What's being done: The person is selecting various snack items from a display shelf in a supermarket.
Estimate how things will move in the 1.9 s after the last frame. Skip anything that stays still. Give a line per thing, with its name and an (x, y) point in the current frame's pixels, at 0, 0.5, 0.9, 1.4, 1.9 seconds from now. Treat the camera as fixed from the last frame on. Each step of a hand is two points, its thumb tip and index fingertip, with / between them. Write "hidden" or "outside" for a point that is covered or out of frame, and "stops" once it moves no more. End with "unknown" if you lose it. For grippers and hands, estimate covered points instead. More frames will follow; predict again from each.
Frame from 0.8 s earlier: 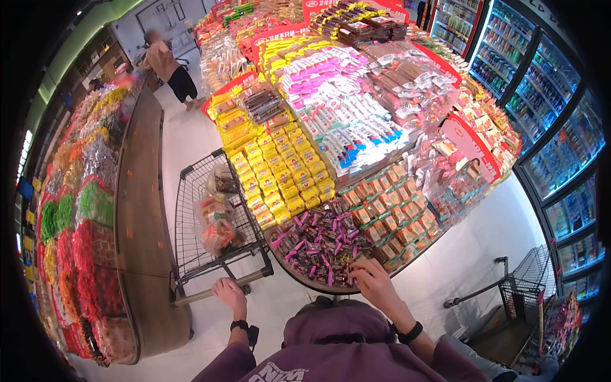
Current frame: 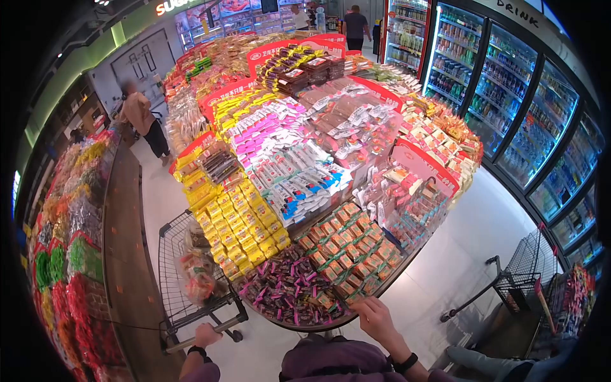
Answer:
right hand: (358, 309)/(354, 308) (397, 300)/(399, 300) (390, 310)/(392, 310) (383, 321)/(384, 319) (366, 316)/(368, 314)

